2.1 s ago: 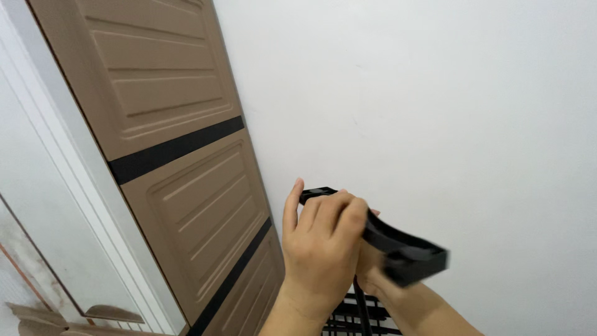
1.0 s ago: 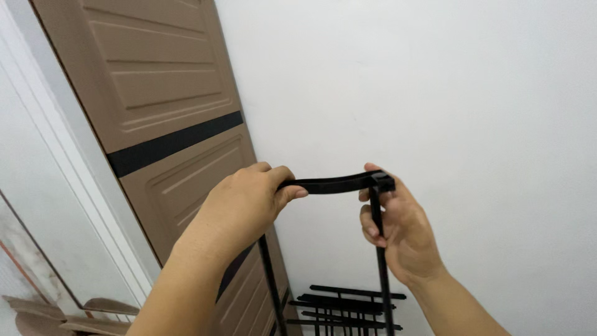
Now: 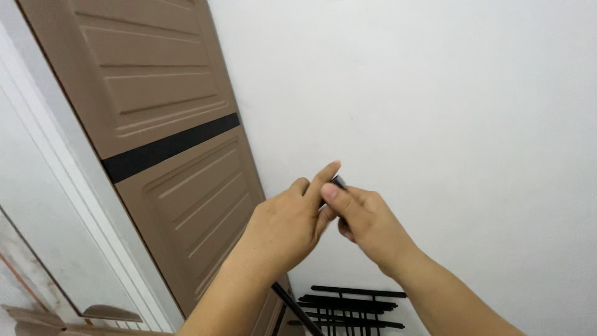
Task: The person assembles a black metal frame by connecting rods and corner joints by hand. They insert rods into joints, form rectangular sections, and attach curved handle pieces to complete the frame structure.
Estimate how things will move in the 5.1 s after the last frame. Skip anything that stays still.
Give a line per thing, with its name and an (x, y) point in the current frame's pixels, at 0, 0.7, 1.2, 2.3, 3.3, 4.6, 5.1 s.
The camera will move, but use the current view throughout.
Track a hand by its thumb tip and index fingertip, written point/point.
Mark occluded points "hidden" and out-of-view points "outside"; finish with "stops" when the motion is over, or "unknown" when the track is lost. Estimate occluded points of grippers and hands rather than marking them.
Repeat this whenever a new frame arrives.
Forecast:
curved black plastic end bracket: (328, 193) (297, 194) (301, 190) (299, 194) (277, 193) (287, 196) (288, 211)
long black metal rod: (343, 217) (340, 210) (436, 279) (402, 281) (439, 260) (299, 204) (402, 316)
long black metal rod: (298, 313) (291, 314) (294, 318) (277, 317) (269, 319) (285, 300) (250, 312)
left hand: (332, 206)/(325, 169) (300, 192)/(310, 179) (308, 192)/(311, 175) (303, 201)/(304, 169) (286, 198)/(283, 176) (275, 177)/(300, 198) (279, 202)/(287, 217)
right hand: (332, 187)/(327, 216) (328, 210)/(326, 208) (326, 207)/(329, 199) (317, 201)/(304, 218) (313, 215)/(321, 198) (302, 207)/(305, 231) (297, 223)/(312, 250)

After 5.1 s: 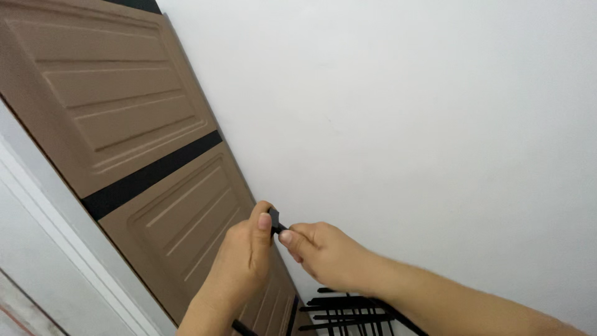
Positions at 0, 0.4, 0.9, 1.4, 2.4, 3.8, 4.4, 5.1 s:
curved black plastic end bracket: (273, 222) (280, 195) (315, 114) (389, 127) (266, 135) hidden (269, 276) (284, 237)
long black metal rod: (396, 315) (368, 281) (393, 227) (380, 244) (377, 206) (421, 243) (486, 221) (513, 262)
long black metal rod: (244, 329) (266, 327) (288, 242) (352, 221) (266, 229) hidden hidden outside
left hand: (261, 215)/(275, 228) (278, 197)/(276, 186) (304, 263)/(290, 236) (335, 277)/(329, 251) (247, 237)/(244, 237) (305, 219)/(265, 185) (249, 238)/(278, 253) (293, 232)/(295, 214)
right hand: (284, 234)/(302, 258) (298, 202)/(307, 237) (376, 101)/(364, 127) (352, 150)/(348, 172) (354, 98)/(332, 126) (354, 212)/(307, 202) (430, 183)/(402, 165) (324, 225)/(313, 214)

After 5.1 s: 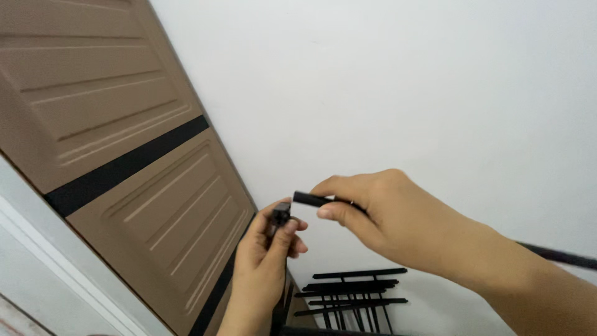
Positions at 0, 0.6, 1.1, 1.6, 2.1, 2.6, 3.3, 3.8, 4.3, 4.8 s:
curved black plastic end bracket: (281, 224) (279, 265) (285, 257) (277, 240) (263, 242) (272, 235) (311, 155) (334, 156) (344, 163) (353, 169)
long black metal rod: (522, 246) (466, 239) (469, 231) (500, 262) (419, 243) (293, 226) (403, 236) (368, 236) (383, 285) (366, 301)
long black metal rod: (345, 333) (407, 333) (468, 332) outside outside (335, 302) (291, 261) (297, 238) (294, 211) (290, 216)
left hand: (289, 219)/(292, 200) (269, 238)/(277, 209) (277, 244)/(282, 207) (285, 244)/(279, 208) (283, 228)/(276, 215) (286, 239)/(272, 219) (252, 197)/(244, 184) (294, 208)/(310, 233) (304, 215)/(294, 226) (302, 214)/(291, 222)
right hand: (322, 212)/(310, 200) (303, 239)/(302, 229) (310, 248)/(305, 235) (315, 242)/(319, 257) (298, 234)/(302, 217) (294, 224)/(307, 252) (379, 142)/(369, 171) (384, 93)/(381, 64) (283, 166)/(309, 180) (285, 169)/(300, 189)

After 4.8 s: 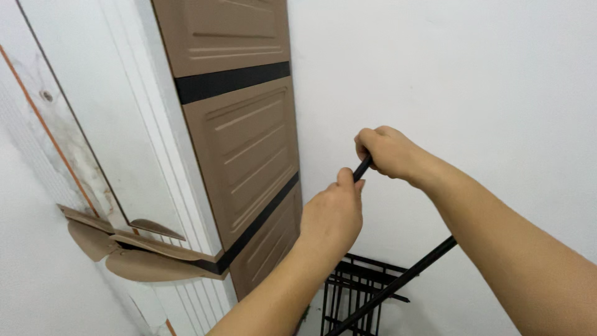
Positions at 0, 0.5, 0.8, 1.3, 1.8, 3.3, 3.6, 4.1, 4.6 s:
curved black plastic end bracket: (433, 159) (435, 168) (431, 171) outside outside outside outside outside outside
curved black plastic end bracket: hidden hidden hidden (275, 185) (257, 196) (245, 188) (241, 192) (226, 205) (238, 211)
long black metal rod: (401, 281) (423, 282) (401, 282) (427, 204) (424, 217) (411, 248) (397, 247) (400, 252) (402, 255)
long black metal rod: (351, 183) (339, 217) (335, 220) (421, 177) (415, 148) (411, 147) (397, 152) (382, 169) (388, 183)
left hand: (364, 184)/(348, 189) (350, 216)/(343, 225) (348, 222)/(336, 222) (299, 206)/(295, 177) (259, 182)/(264, 187) (254, 145)/(249, 130) (257, 150)/(248, 135) (245, 169)/(247, 179) (254, 173)/(260, 177)
right hand: (363, 139)/(371, 162) (385, 125)/(404, 148) (379, 126)/(394, 155) (491, 139)/(502, 134) outside outside (594, 162)/(591, 158) (581, 189)/(588, 166) (572, 201)/(563, 198)

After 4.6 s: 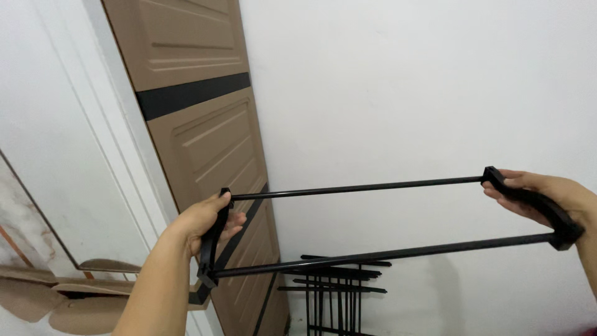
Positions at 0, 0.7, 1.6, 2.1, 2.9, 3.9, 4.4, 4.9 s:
curved black plastic end bracket: (534, 201) (551, 223) outside (555, 307) hidden (387, 311) (418, 299) (352, 303)
curved black plastic end bracket: (212, 238) (236, 247) (297, 223) (357, 159) (410, 86) (376, 94) (342, 113) (339, 124)
long black metal rod: (382, 255) (401, 275) (423, 290) (439, 284) (351, 180) (340, 212) (333, 215) (326, 219)
long black metal rod: (359, 188) (382, 200) (454, 202) (377, 163) (433, 204) (442, 208) (419, 202) (399, 208)
left hand: (225, 195)/(231, 199) (259, 203)/(258, 206) (328, 143)/(321, 151) (379, 152)/(360, 139) (362, 190)/(336, 175) (338, 171)/(354, 173) (338, 201)/(333, 202) (332, 193)/(332, 199)
right hand: (511, 182)/(503, 181) (501, 193)/(500, 197) (377, 182)/(367, 159) (374, 164)/(359, 178) (444, 91)/(423, 104) (428, 161)/(421, 165) (399, 173)/(394, 174) (379, 185)/(376, 184)

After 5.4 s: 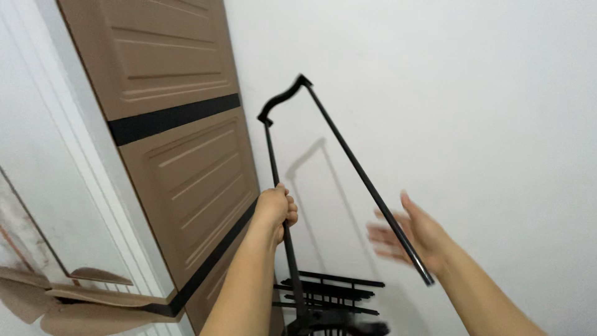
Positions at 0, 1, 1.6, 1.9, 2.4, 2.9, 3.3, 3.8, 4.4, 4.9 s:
curved black plastic end bracket: (334, 322) (407, 271) (447, 239) (452, 241) (469, 214) (449, 245) (445, 254) (441, 248) (439, 251) (437, 256)
curved black plastic end bracket: (284, 97) (230, 137) (181, 190) (201, 222) (248, 182) (221, 281) (194, 305) hidden hidden hidden
long black metal rod: (284, 219) (298, 234) (316, 252) (334, 263) (361, 232) (364, 290) (330, 310) (331, 311) (390, 321) (416, 321)
long black metal rod: (367, 182) (306, 180) (247, 246) (199, 267) (344, 195) (300, 244) (280, 251) (280, 256) (258, 253) (256, 265)
left hand: (281, 187)/(288, 191) (293, 218)/(291, 227) (349, 196)/(313, 152) (363, 300)/(376, 259) (331, 253)/(322, 235) (381, 230)/(378, 198) (383, 213)/(377, 199) (383, 215)/(377, 204) (381, 218)/(371, 211) (385, 221)/(371, 220)
right hand: (404, 195)/(374, 214) (415, 259)/(428, 256) (446, 213)/(436, 202) (446, 211)/(438, 196) (467, 188)/(463, 176) (434, 221)/(450, 191) (437, 226)/(412, 206) (431, 222)/(406, 203) (427, 193)/(401, 206) (424, 205)/(399, 187)

